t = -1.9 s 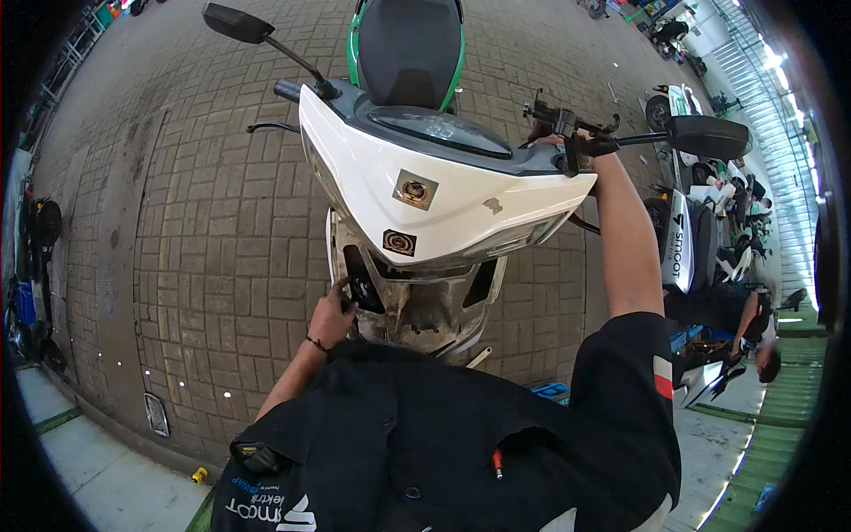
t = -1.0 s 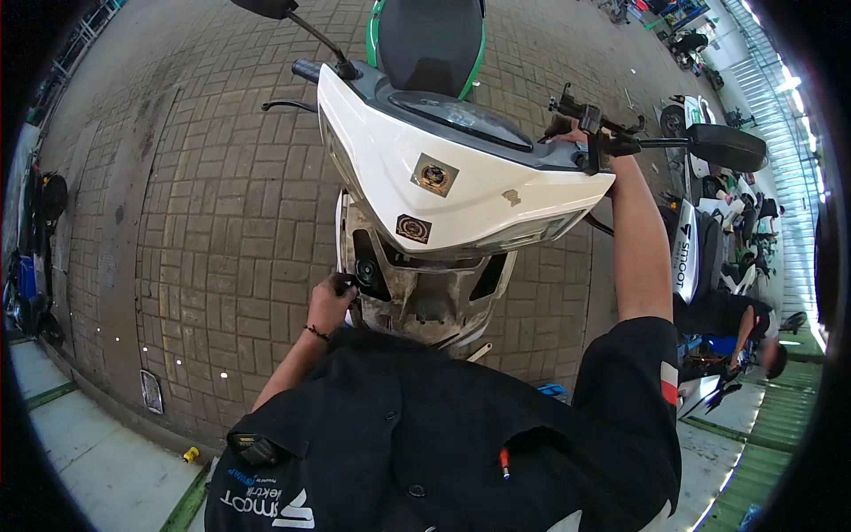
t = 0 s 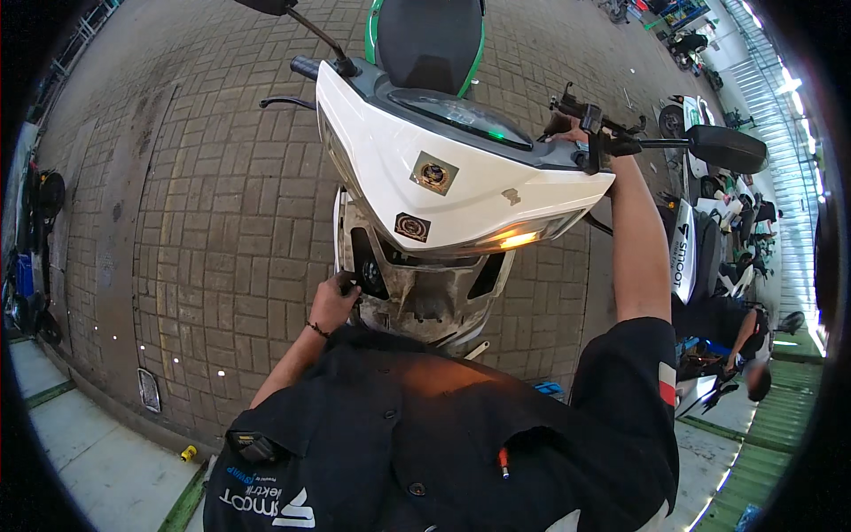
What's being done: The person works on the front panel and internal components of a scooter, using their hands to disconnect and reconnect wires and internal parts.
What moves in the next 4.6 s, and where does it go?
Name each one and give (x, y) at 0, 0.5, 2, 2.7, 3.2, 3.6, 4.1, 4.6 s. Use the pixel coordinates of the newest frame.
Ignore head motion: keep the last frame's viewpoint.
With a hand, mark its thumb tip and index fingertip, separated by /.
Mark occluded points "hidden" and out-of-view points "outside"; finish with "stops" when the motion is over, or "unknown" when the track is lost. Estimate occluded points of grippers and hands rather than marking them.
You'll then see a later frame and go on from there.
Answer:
round black scooter horn: (368, 278) (369, 277) (375, 296) (365, 293) stops
right hand: (564, 144)/(559, 131) (562, 147)/(558, 133) (559, 137)/(557, 127) (561, 122)/(560, 124) (557, 133)/(555, 118) (550, 129)/(549, 111) (553, 128)/(549, 118) (560, 131)/(560, 109)

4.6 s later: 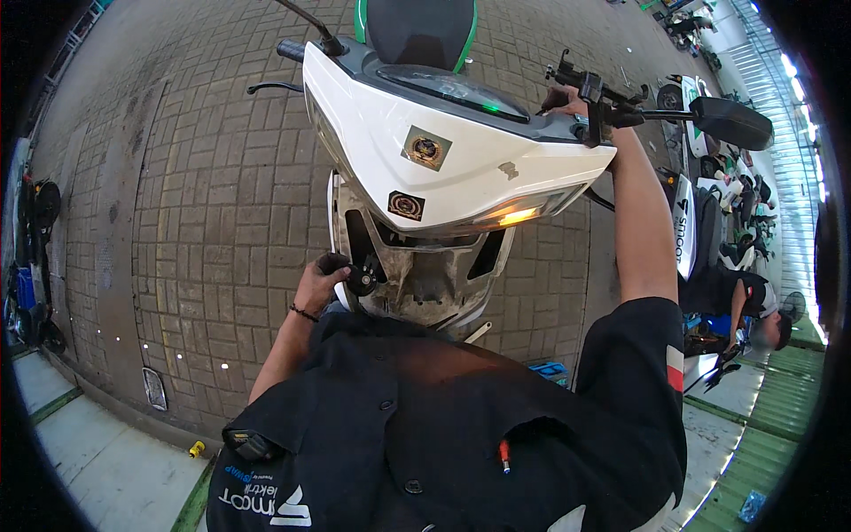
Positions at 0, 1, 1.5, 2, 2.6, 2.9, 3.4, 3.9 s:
round black scooter horn: (363, 279) (369, 279) (356, 282) (360, 282) (358, 283) (360, 282) (362, 280) (366, 296)
left hand: (348, 271)/(347, 264) (352, 266)/(353, 261) (339, 271)/(342, 264) (343, 274)/(345, 267) (344, 273)/(346, 266) (345, 272)/(347, 266) (343, 271)/(346, 266) (349, 293)/(351, 287)
right hand: (554, 112)/(554, 90) (557, 112)/(554, 110) (556, 112)/(554, 108) (555, 113)/(553, 108) (551, 111)/(549, 105) (556, 106)/(550, 106) (555, 109)/(552, 108) (574, 271)/(579, 270)

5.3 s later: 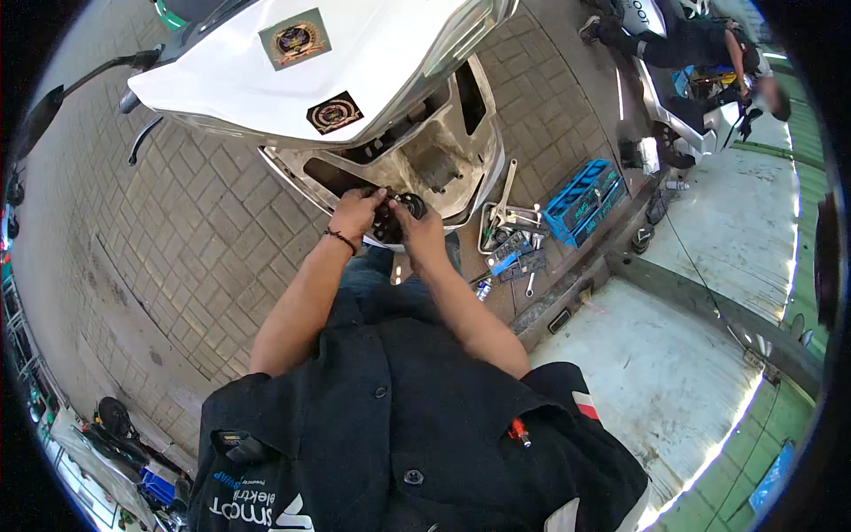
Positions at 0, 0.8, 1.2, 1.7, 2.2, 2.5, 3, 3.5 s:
round black scooter horn: (403, 213) (414, 199) (410, 211) (477, 208) (436, 155) (436, 161) (441, 165) (433, 162)
right hand: (393, 205)/(395, 207) (399, 199)/(413, 188) (402, 201)/(412, 199) (462, 205)/(485, 192) (434, 162)/(444, 127) (432, 167)/(437, 135) (435, 163)/(443, 136) (503, 106)/(517, 82)

